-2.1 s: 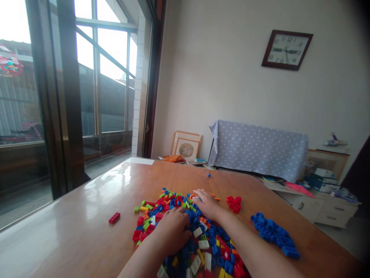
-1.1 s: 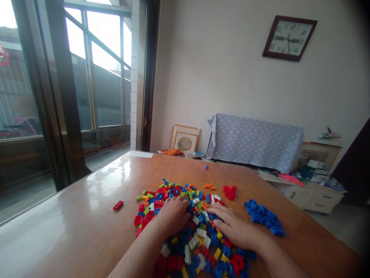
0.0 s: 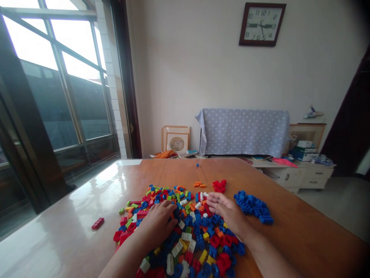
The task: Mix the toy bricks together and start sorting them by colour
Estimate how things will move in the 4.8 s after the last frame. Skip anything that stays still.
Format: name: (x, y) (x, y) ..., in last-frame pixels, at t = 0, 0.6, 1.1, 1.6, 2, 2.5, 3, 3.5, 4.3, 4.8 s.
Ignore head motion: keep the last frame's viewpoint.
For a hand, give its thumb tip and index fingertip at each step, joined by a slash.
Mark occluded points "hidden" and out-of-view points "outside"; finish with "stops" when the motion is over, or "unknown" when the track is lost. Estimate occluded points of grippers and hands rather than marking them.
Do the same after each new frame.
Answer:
pile of mixed-colour toy bricks: (180, 232) (182, 233) (185, 245) (185, 245) (185, 245) (185, 245) (176, 251) (176, 245) (180, 248) (185, 249)
left hand: (176, 221)/(179, 208) (183, 221)/(187, 214) (185, 219)/(189, 216) (185, 213)/(188, 208) (184, 209)/(187, 204) (117, 205)/(120, 201) (125, 205)/(128, 207) (145, 198)/(146, 206) (128, 200)/(135, 201) unknown
right hand: (214, 202)/(208, 196) (211, 211)/(213, 215) (212, 213)/(211, 214) (212, 209)/(209, 210) (212, 210)/(209, 210) (211, 213)/(207, 209) (210, 214)/(207, 211) stops

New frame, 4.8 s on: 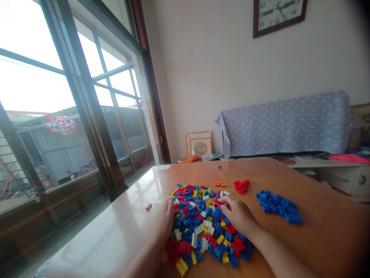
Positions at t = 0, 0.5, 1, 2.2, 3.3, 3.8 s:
right hand: (225, 207)/(220, 204) (221, 210)/(215, 205) (218, 208)/(215, 204) (226, 198)/(224, 199) (232, 196)/(230, 196) (211, 218)/(211, 205)

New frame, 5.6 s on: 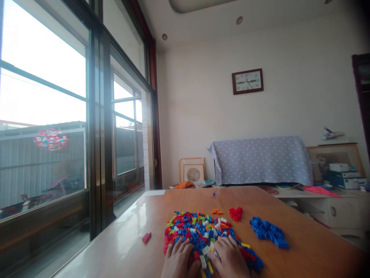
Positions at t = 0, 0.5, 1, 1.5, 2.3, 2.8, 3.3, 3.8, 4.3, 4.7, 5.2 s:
small red toy brick: hidden hidden hidden hidden (224, 225) (224, 229) (233, 217) (238, 211) (237, 209) hidden hidden
left hand: (196, 264)/(195, 247) (190, 242)/(188, 230) (194, 222)/(190, 215) (207, 233)/(206, 222) (202, 226)/(204, 221) (210, 233)/(213, 224) (190, 222)/(190, 217) (188, 219)/(188, 218) (189, 219)/(189, 219) (189, 221)/(188, 220) (191, 223)/(190, 222)
right hand: (212, 251)/(214, 255) (217, 241)/(220, 250) (218, 240)/(216, 244) (217, 236)/(213, 221) (226, 229)/(224, 223) (225, 232)/(224, 230) (232, 218)/(231, 216) (240, 213)/(239, 214) (240, 211)/(237, 209) (231, 212)/(229, 209) (224, 219)/(224, 218)

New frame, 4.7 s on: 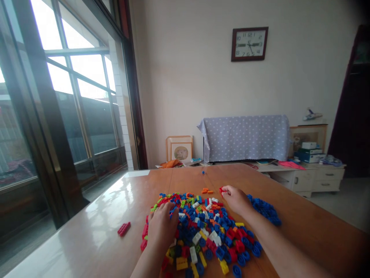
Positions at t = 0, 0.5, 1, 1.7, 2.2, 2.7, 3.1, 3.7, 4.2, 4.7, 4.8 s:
small red toy brick: hidden hidden hidden hidden hidden hidden (204, 230) (201, 219) (205, 213) (230, 204) (231, 205)
left hand: (176, 210)/(175, 208) (179, 212)/(177, 210) (179, 210)/(176, 208) (184, 218)/(183, 214) (187, 224)/(186, 218) (186, 224)/(187, 219) (186, 223)/(187, 218) (202, 226)/(204, 221) (199, 224)/(199, 210) (198, 220)/(197, 210) (198, 220)/(197, 211)
right hand: (224, 194)/(222, 190) (219, 204)/(217, 202) (221, 205)/(219, 206) (220, 214)/(220, 218) (212, 242)/(215, 237) (212, 239)/(214, 239) (209, 231)/(211, 232) (203, 219)/(206, 222) (207, 214)/(204, 212) (233, 203)/(233, 206) (235, 202)/(232, 202)

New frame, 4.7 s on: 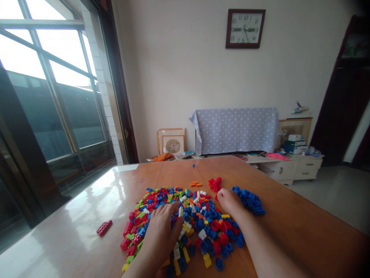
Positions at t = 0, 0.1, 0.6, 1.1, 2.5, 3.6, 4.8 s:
small blue toy brick: hidden hidden hidden hidden (205, 202) (235, 192) hidden
left hand: (181, 217)/(181, 207) (181, 217)/(181, 207) (177, 215)/(177, 206) (173, 213)/(173, 206) (182, 224)/(186, 216) (177, 219)/(180, 214) (182, 226)/(187, 217)
right hand: (220, 196)/(219, 199) (222, 195)/(219, 195) (218, 193)/(216, 191) (219, 192)/(217, 190) (208, 207)/(205, 202) (236, 195)/(235, 196) (201, 212)/(199, 215)

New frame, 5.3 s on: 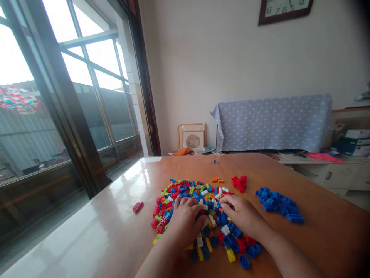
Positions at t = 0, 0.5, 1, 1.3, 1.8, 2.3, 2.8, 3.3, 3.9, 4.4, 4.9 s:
small red toy brick: hidden hidden (238, 222) (239, 223) (236, 209) (246, 186) (240, 176) stops
left hand: (205, 217)/(208, 212) (198, 208)/(200, 208) (198, 209)/(202, 208) (202, 212)/(206, 212) (204, 212)/(206, 215) (199, 205)/(200, 207) (194, 200)/(196, 203) (194, 200)/(196, 204) (194, 201)/(195, 204) (196, 204)/(197, 207) (196, 204)/(197, 207)
right hand: (224, 205)/(222, 209) (238, 193)/(235, 196) (238, 204)/(237, 207) (243, 225)/(242, 219) (239, 214)/(237, 212) (248, 187)/(248, 186) (241, 174)/(241, 173) (241, 177)/(240, 172) (243, 176)/(241, 174) (243, 183)/(241, 183) (252, 216)/(250, 215)

